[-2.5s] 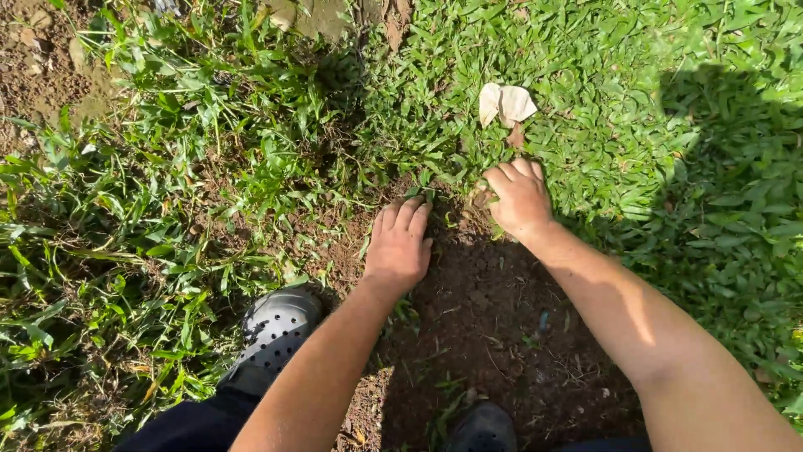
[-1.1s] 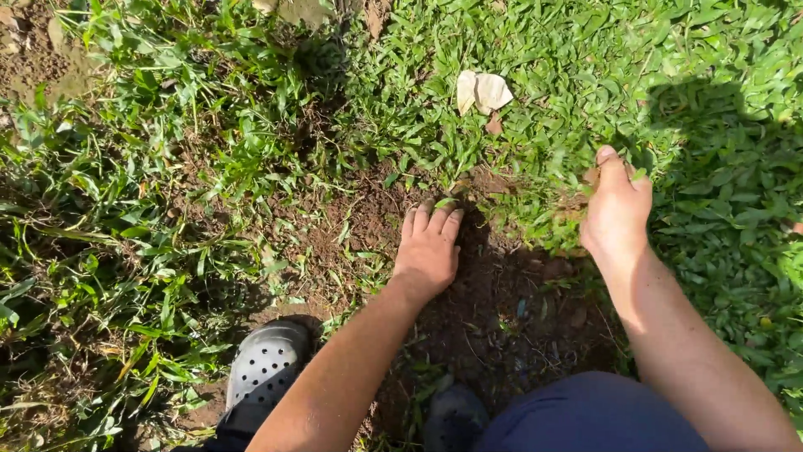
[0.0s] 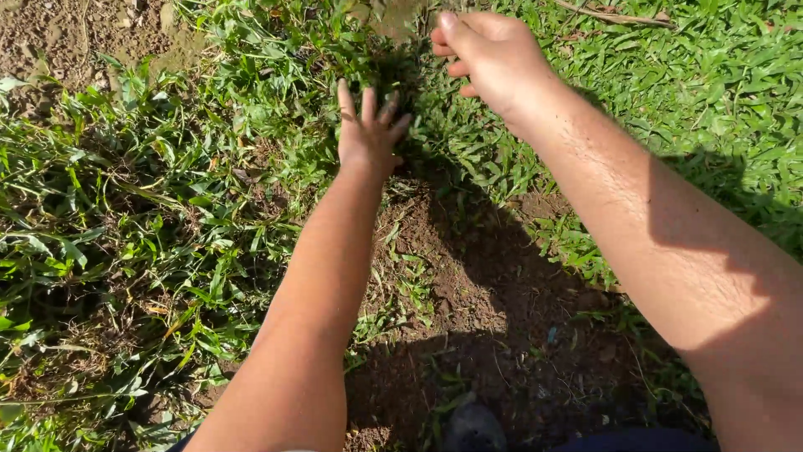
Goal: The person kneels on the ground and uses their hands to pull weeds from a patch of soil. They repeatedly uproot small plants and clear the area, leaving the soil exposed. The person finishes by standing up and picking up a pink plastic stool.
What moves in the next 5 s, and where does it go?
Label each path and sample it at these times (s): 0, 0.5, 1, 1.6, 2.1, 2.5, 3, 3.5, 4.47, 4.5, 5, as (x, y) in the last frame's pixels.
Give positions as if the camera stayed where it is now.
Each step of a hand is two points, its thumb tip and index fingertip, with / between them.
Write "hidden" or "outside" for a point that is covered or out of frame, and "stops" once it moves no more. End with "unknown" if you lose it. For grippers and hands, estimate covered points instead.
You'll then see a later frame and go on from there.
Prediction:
leafy weed bundle with roots: (314, 88) (208, 117) (242, 113) (246, 79) stops
handful of grassy weeds: hidden hidden hidden hidden hidden hidden (441, 122) (449, 135) (469, 149) (470, 150) (500, 175)
left hand: (403, 165)/(406, 118) (213, 192)/(193, 184) (300, 180)/(269, 184) (320, 128)/(310, 134) (434, 170)/(441, 153) (447, 172)/(454, 159) (425, 115)/(420, 129) (401, 169)/(389, 158) (450, 157)/(446, 153) (451, 158)/(446, 156) (480, 201)/(469, 207)
right hand: (445, 33)/(435, 52) (464, 192)/(483, 150) (448, 177)/(447, 176) (487, 132)/(493, 123) (493, 181)/(502, 172) (519, 211)/(526, 197) (513, 180)/(524, 160) (513, 147)/(519, 133) (466, 171)/(470, 192) (467, 171)/(469, 192) (548, 120)/(548, 123)

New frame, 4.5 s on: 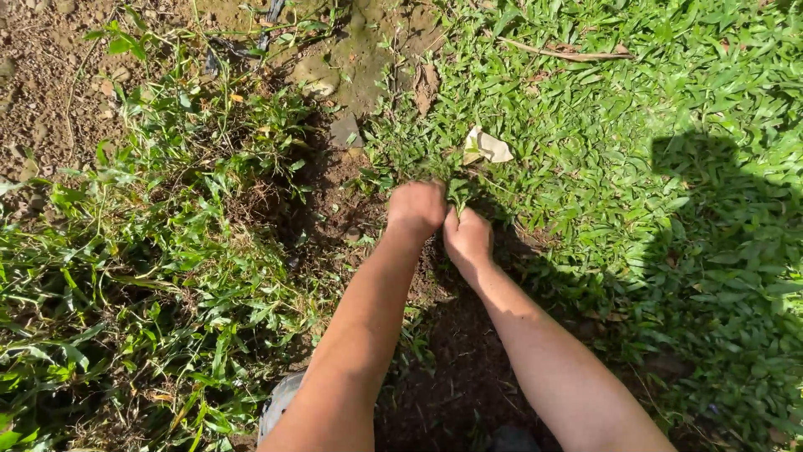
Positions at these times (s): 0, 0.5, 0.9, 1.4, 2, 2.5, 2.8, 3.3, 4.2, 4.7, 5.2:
pale dry leaf: (487, 148) (487, 148) (487, 148) (487, 148) (487, 148) (487, 148) (487, 148) (487, 148) (487, 148) (396, 111) (304, 73)
handful of grassy weeds: (452, 188) (482, 217) (464, 221) (476, 215) (429, 132) (172, 106) (40, 215) hidden hidden hidden hidden
small weed tuft: hidden hidden hidden hidden hidden hidden hidden (368, 180) (294, 158) (94, 190) hidden
left hand: (434, 200)/(429, 197) (466, 244)/(457, 247) (469, 248)/(461, 251) (478, 237)/(475, 242) (428, 175)/(435, 160) (83, 101)/(104, 113) (198, 149)/(138, 125) (370, 206)/(352, 180) (303, 165)/(304, 176) (218, 138)/(198, 125) (382, 181)/(387, 162)
right hand: (452, 207)/(457, 226) (521, 163)/(522, 163) (485, 249)/(473, 208) (484, 222)/(485, 215) (450, 159)/(484, 158) (273, 139)/(298, 97) (374, 209)/(393, 155) (398, 197)/(415, 188) (440, 200)/(457, 203) (445, 169)/(448, 133) (353, 128)/(379, 102)

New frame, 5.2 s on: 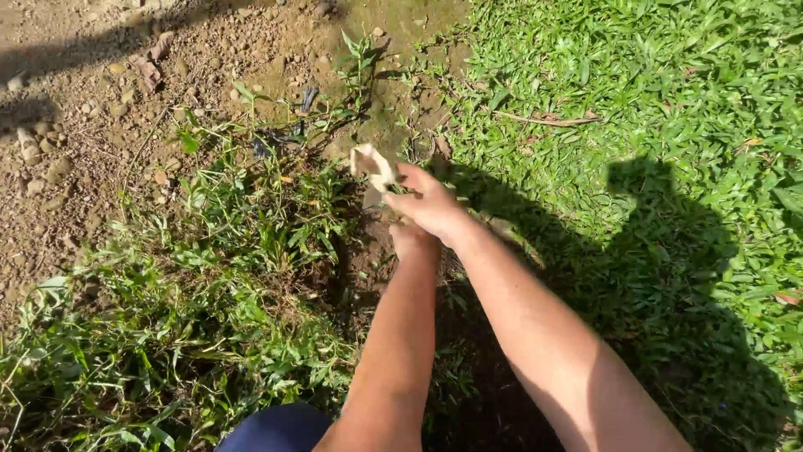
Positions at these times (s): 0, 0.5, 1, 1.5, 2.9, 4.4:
pale dry leaf: (373, 164) (172, 189) stops
left hand: (415, 237)/(415, 220) (375, 205)/(374, 193) (419, 257)/(380, 193) stops
right hand: (399, 199)/(413, 175) (483, 224)/(496, 199) (416, 213)/(432, 195) (420, 206)/(433, 206) (416, 220)/(421, 192) (409, 131)/(410, 128)

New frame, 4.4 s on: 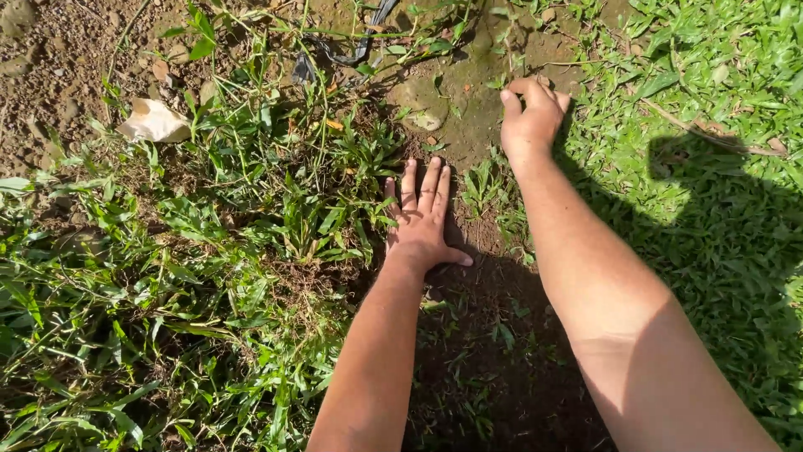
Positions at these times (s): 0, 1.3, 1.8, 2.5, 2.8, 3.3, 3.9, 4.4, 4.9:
bunch of grass and weeds: hidden (523, 218) (533, 208) (498, 180) (495, 182) (532, 217) (500, 197) (531, 221) (521, 196)
right hand: (507, 93)/(508, 90) (503, 147)/(511, 135) (518, 221)/(530, 228) (482, 185)/(494, 194) (483, 194)/(500, 214) (498, 230)/(528, 207) (482, 208)/(487, 226) (504, 227)/(526, 221) (503, 225)/(515, 215)

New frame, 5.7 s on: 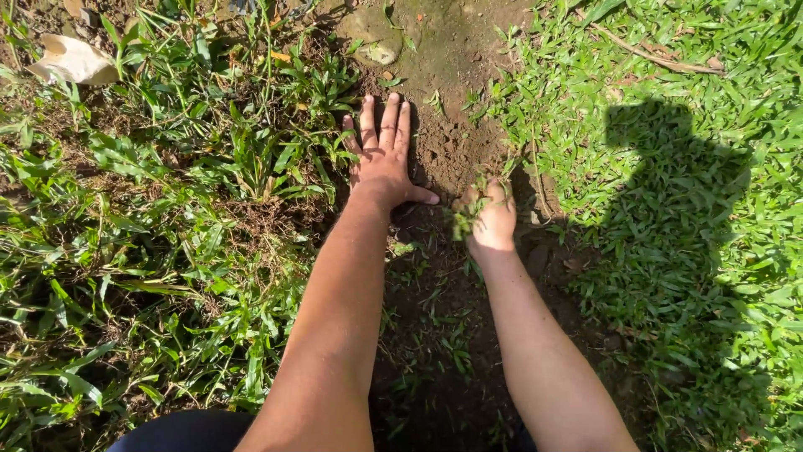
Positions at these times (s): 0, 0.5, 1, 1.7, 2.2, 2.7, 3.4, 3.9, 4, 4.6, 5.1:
bunch of grass and weeds: (474, 207) (539, 202) (516, 194) (530, 156) (541, 126) (532, 122) (535, 127) (562, 155) (539, 129) (530, 106) (538, 121)
left hand: (440, 204)/(403, 107) (468, 181)/(450, 123) (440, 139)/(439, 112) (390, 136)/(407, 128) (461, 170)/(435, 129) (460, 165)/(439, 127) stops
right hand: (500, 189)/(480, 181) (513, 212)/(551, 201) (502, 209)/(506, 210) (396, 176)/(428, 144) (507, 160)/(528, 139) (525, 142)/(527, 136) (522, 142)/(520, 136) (548, 165)/(571, 150) (512, 141)/(556, 111) (526, 113)/(529, 116) (534, 144)/(538, 153)

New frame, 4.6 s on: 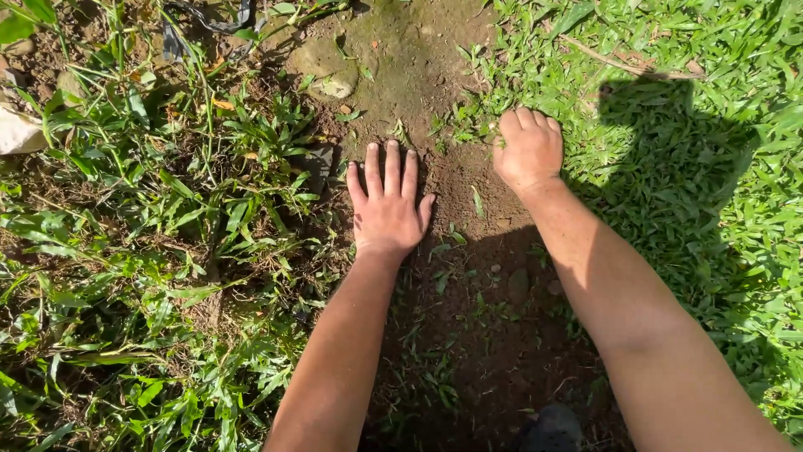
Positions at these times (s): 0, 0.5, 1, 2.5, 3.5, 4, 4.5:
bunch of grass and weeds: (504, 123) (514, 139) (548, 194) (459, 121) outside hidden hidden
left hand: (431, 195)/(410, 156) (431, 196)/(410, 158) (431, 196)/(409, 159) (429, 181)/(402, 128) (396, 187)/(391, 162) (448, 208)/(429, 198) (500, 245)/(480, 187)
right hand: (501, 131)/(504, 134) (511, 163)/(517, 172) (573, 200)/(561, 230) (443, 131)/(449, 148) outside (583, 179)/(599, 122) (502, 202)/(533, 153)

